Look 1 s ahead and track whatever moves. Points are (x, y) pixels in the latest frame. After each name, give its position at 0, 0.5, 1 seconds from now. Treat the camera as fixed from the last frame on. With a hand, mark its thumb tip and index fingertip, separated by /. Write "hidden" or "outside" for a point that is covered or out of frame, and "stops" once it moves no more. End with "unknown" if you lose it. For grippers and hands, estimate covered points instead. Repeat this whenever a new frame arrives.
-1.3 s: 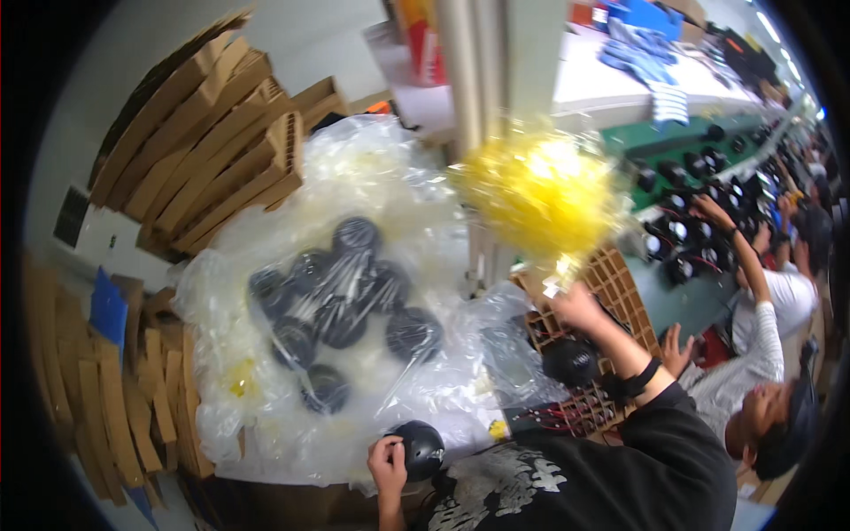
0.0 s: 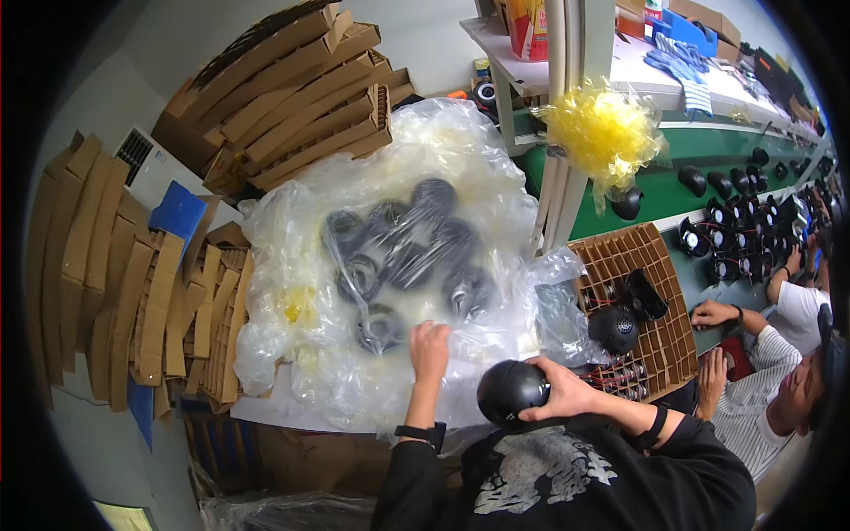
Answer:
black dome-shaped plastic shell: (513, 393) (524, 352) (496, 344)
left hand: (447, 345)/(450, 327) (470, 392)/(453, 362) (483, 350)/(458, 326)
right hand: (524, 419)/(528, 364) (529, 399)/(549, 334) (519, 368)/(542, 342)

